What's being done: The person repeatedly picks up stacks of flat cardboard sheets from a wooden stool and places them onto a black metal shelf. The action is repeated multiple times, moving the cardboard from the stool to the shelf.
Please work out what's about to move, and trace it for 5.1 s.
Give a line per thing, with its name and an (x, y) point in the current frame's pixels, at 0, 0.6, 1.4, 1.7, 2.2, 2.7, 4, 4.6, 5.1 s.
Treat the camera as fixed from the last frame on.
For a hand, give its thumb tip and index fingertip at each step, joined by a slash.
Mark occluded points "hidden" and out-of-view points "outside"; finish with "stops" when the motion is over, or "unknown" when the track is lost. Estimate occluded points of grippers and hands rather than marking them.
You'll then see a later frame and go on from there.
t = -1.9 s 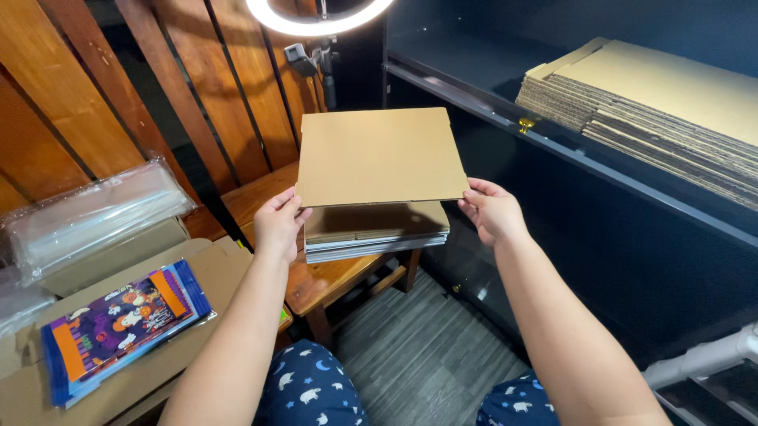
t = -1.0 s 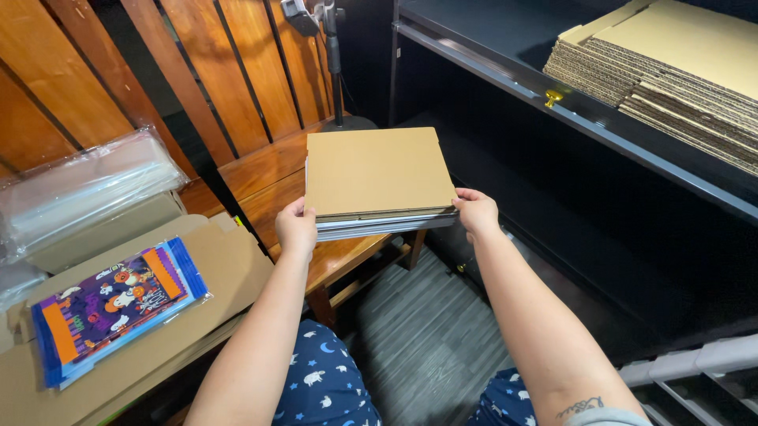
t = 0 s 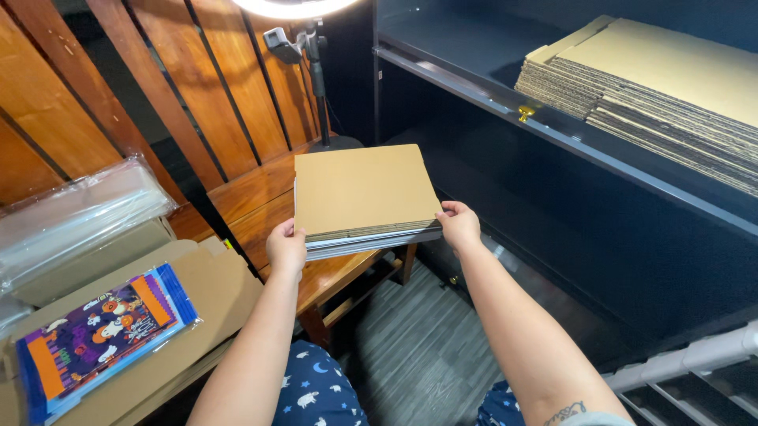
flat brown cardboard sheet: (669, 69) (669, 69) (669, 69) (669, 69) (669, 69) (689, 72) (681, 81) (654, 100) (613, 98)
left hand: (308, 230)/(299, 221) (320, 217)/(306, 207) (504, 120)/(508, 110) (565, 90)/(565, 83) (601, 86)/(580, 55) (569, 96)/(554, 62) (565, 56)/(544, 68) (532, 89)/(524, 81) (499, 95)/(493, 83)
right hand: (436, 214)/(441, 205) (459, 214)/(466, 207) outside outside outside outside outside outside outside

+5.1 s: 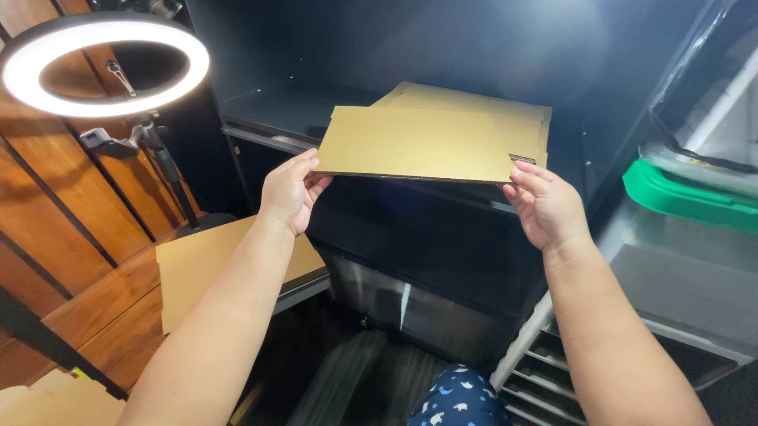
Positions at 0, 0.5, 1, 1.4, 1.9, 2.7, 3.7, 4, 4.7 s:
flat brown cardboard sheet: (417, 142) (356, 150) (253, 179) (215, 219) (227, 250) (234, 259) stops
left hand: (317, 156)/(314, 147) (256, 183)/(253, 171) (147, 233)/(140, 220) (119, 286)/(112, 283) (153, 312)/(145, 309) (168, 320)/(160, 316) (170, 326)/(181, 315) (184, 321)/(183, 314) (190, 319)/(183, 316)
right hand: (512, 171)/(518, 164) (455, 170)/(462, 166) (362, 191)/(366, 182) (320, 222)/(324, 213) (315, 252)/(318, 242) (317, 265)/(318, 253) (319, 280)/(312, 267) (321, 290)/(315, 267) (318, 298)/(316, 264)

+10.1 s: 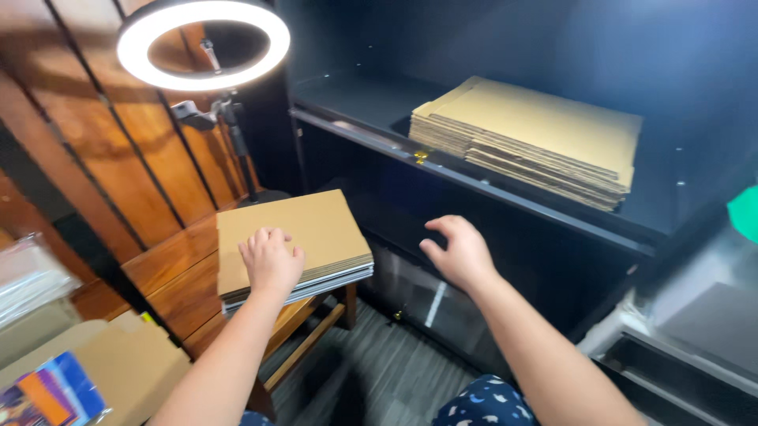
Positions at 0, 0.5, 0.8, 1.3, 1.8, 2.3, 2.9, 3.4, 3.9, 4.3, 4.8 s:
flat brown cardboard sheet: (533, 123) (533, 123) (533, 123) (533, 123) (530, 119) (523, 130) (522, 138) (522, 143) (487, 142) (419, 139) (321, 163)
left hand: (295, 251)/(286, 242) (409, 147)/(406, 144) (447, 113)/(441, 103) (456, 120)/(439, 111) (454, 119)/(435, 114) (432, 122)/(423, 126) (415, 126)/(410, 135) (425, 136)/(418, 130) (392, 140)/(385, 133) (320, 157)/(314, 147) (218, 209)/(213, 196)
right hand: (424, 242)/(427, 225) (616, 166)/(627, 157) (614, 174)/(630, 163) (611, 176)/(624, 172) (614, 170)/(621, 171) (620, 177)/(624, 186) (624, 192)/(635, 192) (620, 193)/(631, 192) (591, 186)/(602, 185) (521, 176)/(531, 174) (415, 189)/(424, 181)

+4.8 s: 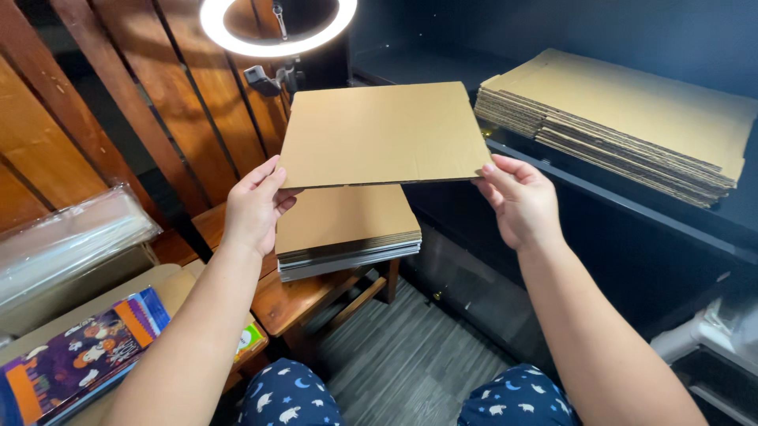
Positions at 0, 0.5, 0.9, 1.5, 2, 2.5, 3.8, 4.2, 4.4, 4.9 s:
flat brown cardboard sheet: (383, 134) (343, 164) (339, 182) (339, 200) stops
left hand: (284, 171)/(279, 159) (261, 202)/(255, 201) (268, 220)/(261, 212) (279, 237)/(273, 230) (281, 242)/(273, 234) (278, 246)/(272, 234) (281, 245)/(281, 235) stops
right hand: (482, 165)/(492, 157) (430, 188)/(438, 179) (422, 205)/(425, 195) (413, 222)/(415, 211) (414, 225)/(416, 215) (411, 231)/(409, 225) (407, 251)/(407, 228) stops

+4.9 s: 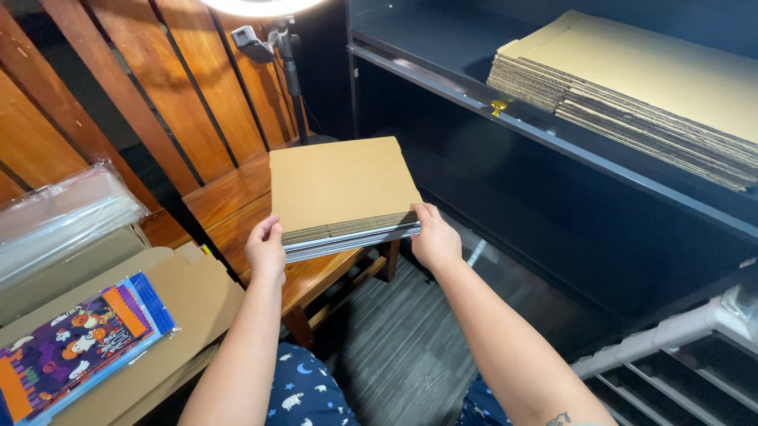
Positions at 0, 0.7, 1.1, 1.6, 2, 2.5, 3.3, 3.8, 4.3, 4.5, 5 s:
flat brown cardboard sheet: (642, 69) (642, 69) (642, 69) (642, 69) (642, 69) (641, 68) (634, 89) (628, 99) (571, 99) (528, 99) (421, 108)
left hand: (277, 225)/(275, 215) (345, 181)/(337, 170) (487, 109)/(486, 96) (536, 79)/(547, 46) (542, 82)/(542, 48) (543, 88)/(543, 57) (517, 81)/(508, 68) (508, 94)/(507, 85) (463, 106)/(461, 95) (416, 121)/(415, 109) (316, 159)/(313, 142)
right hand: (413, 239)/(414, 208) (617, 158)/(616, 144) (753, 131)/outside (732, 137)/outside (736, 144)/outside (755, 144)/outside outside outside (717, 168)/(726, 163) (657, 166)/(668, 158) (531, 167)/(541, 156)

